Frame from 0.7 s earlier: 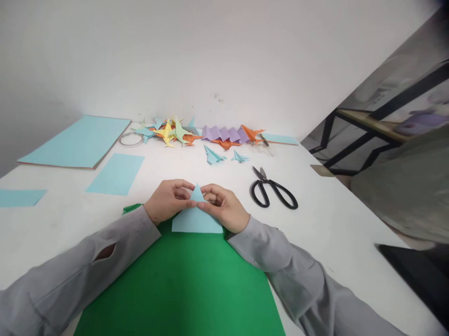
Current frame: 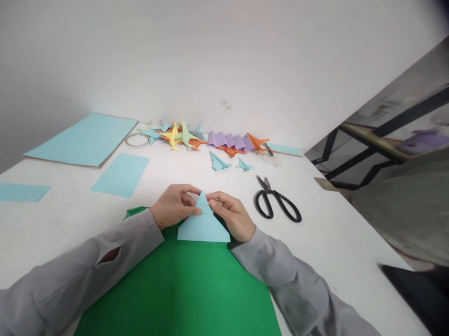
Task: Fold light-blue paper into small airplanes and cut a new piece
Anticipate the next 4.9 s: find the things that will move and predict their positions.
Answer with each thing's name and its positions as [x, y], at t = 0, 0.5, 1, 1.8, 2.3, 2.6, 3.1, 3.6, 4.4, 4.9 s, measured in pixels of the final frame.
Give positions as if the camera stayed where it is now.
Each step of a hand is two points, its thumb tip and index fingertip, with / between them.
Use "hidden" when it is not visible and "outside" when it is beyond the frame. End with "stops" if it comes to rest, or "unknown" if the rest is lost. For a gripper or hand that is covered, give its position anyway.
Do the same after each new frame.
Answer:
light-blue partly folded paper airplane: [203, 221] [204, 222] [200, 220] [200, 226] [198, 233] [200, 230] [202, 220] [204, 222] [205, 224] [203, 228]
left hand: [204, 212]/[202, 196] [205, 216]/[203, 200] [207, 212]/[199, 200] [204, 220]/[191, 210] [208, 208]/[195, 214] [203, 193]/[194, 211] [210, 209]/[188, 213] [209, 210]/[186, 212] [209, 212]/[189, 215] [207, 213]/[189, 217]
right hand: [208, 202]/[204, 203] [205, 210]/[204, 210] [202, 208]/[214, 221] [195, 212]/[214, 223] [193, 219]/[216, 226] [197, 211]/[213, 224] [200, 209]/[215, 220] [202, 205]/[210, 221] [203, 206]/[204, 218] [202, 209]/[206, 222]

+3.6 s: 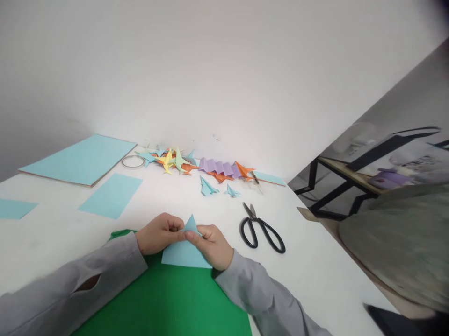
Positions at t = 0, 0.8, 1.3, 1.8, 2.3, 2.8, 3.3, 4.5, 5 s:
light-blue partly folded paper airplane: [187, 248] [188, 251] [186, 255] [189, 255] [184, 268] [184, 268] [188, 256] [182, 264] [180, 268]
left hand: [194, 236]/[171, 237] [193, 239]/[174, 240] [191, 239]/[173, 242] [190, 248]/[170, 243] [192, 252]/[172, 245] [190, 227]/[171, 247] [194, 244]/[170, 239] [194, 240]/[175, 247] [193, 247]/[171, 247]
right hand: [187, 231]/[194, 248] [188, 231]/[188, 244] [186, 235]/[190, 249] [186, 237]/[191, 248] [179, 250]/[199, 254] [177, 251]/[200, 251] [187, 231]/[199, 246] [187, 236]/[200, 261] [189, 229]/[199, 261]

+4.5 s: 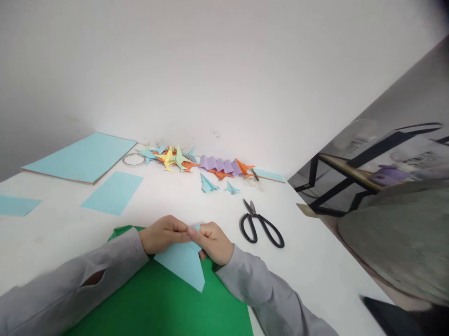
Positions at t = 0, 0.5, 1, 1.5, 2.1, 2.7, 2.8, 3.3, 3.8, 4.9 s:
light-blue partly folded paper airplane: [184, 258] [182, 262] [186, 249] [188, 247] [191, 248] [190, 246] [189, 248] [191, 247] [190, 219] [197, 213]
left hand: [195, 235]/[176, 242] [194, 242]/[173, 242] [195, 229]/[175, 233] [193, 221]/[176, 231] [194, 231]/[176, 235] [192, 231]/[174, 232] [192, 233]/[173, 233] [193, 231]/[175, 238] [186, 207]/[173, 220] [185, 222]/[186, 194]
right hand: [188, 231]/[201, 255] [190, 224]/[200, 255] [185, 236]/[194, 245] [189, 231]/[198, 246] [188, 235]/[190, 241] [190, 233]/[194, 243] [190, 234]/[195, 244] [190, 234]/[208, 243] [207, 210]/[201, 205] [193, 226]/[191, 216]

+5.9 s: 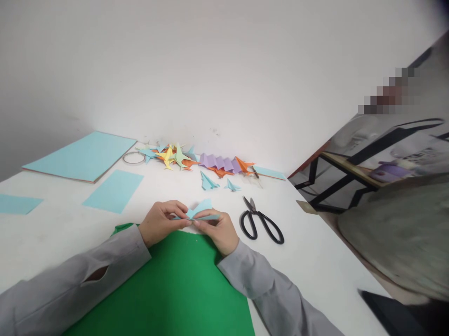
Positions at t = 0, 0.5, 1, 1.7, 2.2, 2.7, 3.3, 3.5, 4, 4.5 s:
light-blue partly folded paper airplane: [200, 212] [203, 214] [205, 216] [205, 219] [202, 222] [201, 220] [201, 219] [201, 219] [204, 217] [205, 216]
left hand: [191, 224]/[188, 221] [191, 222]/[181, 222] [192, 225]/[190, 221] [191, 222]/[190, 226] [192, 224]/[189, 228] [191, 221]/[189, 224] [191, 222]/[187, 225] [191, 223]/[188, 226] [193, 228]/[190, 229] [196, 226]/[181, 232]
right hand: [192, 222]/[192, 221] [192, 220]/[198, 211] [192, 222]/[197, 207] [191, 223]/[194, 222] [198, 214]/[195, 224] [190, 230]/[191, 221] [190, 226]/[195, 229] [190, 225]/[196, 231] [193, 221]/[198, 226] [194, 220]/[199, 225]

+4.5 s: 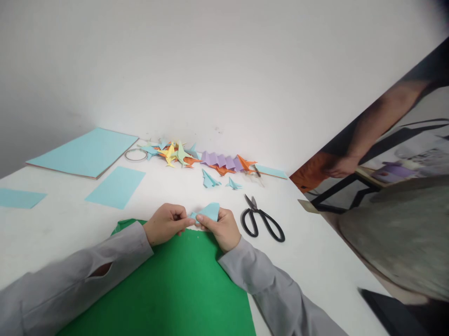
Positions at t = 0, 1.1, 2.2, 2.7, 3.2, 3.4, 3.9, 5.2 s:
light-blue partly folded paper airplane: [207, 213] [205, 213] [206, 213] [204, 210] [203, 208] [203, 209] [202, 215] [200, 224]
left hand: [198, 223]/[183, 228] [197, 220]/[190, 229] [197, 219]/[189, 229] [196, 217]/[187, 227] [194, 216]/[186, 225] [193, 218]/[184, 226] [193, 222]/[185, 231] [193, 222]/[192, 230]
right hand: [195, 217]/[201, 222] [197, 214]/[198, 222] [192, 224]/[193, 227] [195, 218]/[199, 230] [198, 213]/[199, 226] [199, 211]/[198, 217] [199, 212]/[200, 215] [194, 220]/[195, 218]

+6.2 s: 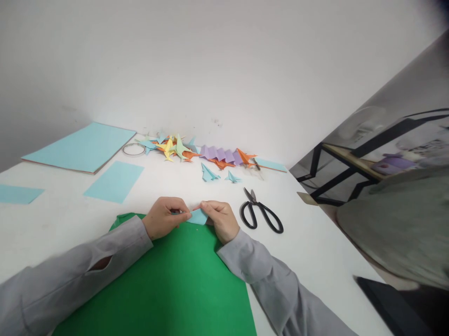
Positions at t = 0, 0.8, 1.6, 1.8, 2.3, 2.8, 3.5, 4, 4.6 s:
light-blue partly folded paper airplane: [198, 216] [198, 209] [199, 206] [198, 205] [196, 202] [200, 208] [202, 206] [201, 205] [194, 194]
left hand: [192, 214]/[189, 220] [192, 210]/[189, 216] [191, 209]/[189, 214] [191, 208]/[189, 212] [192, 205]/[188, 208] [195, 210]/[190, 214] [194, 213]/[193, 214] [192, 213]/[190, 211] [188, 201]/[187, 192]
right hand: [198, 203]/[193, 212] [198, 206]/[198, 210] [190, 212]/[193, 218] [190, 211]/[197, 217] [192, 210]/[205, 216] [187, 219]/[193, 221] [191, 214]/[193, 222] [191, 213]/[198, 217] [208, 199]/[214, 206]

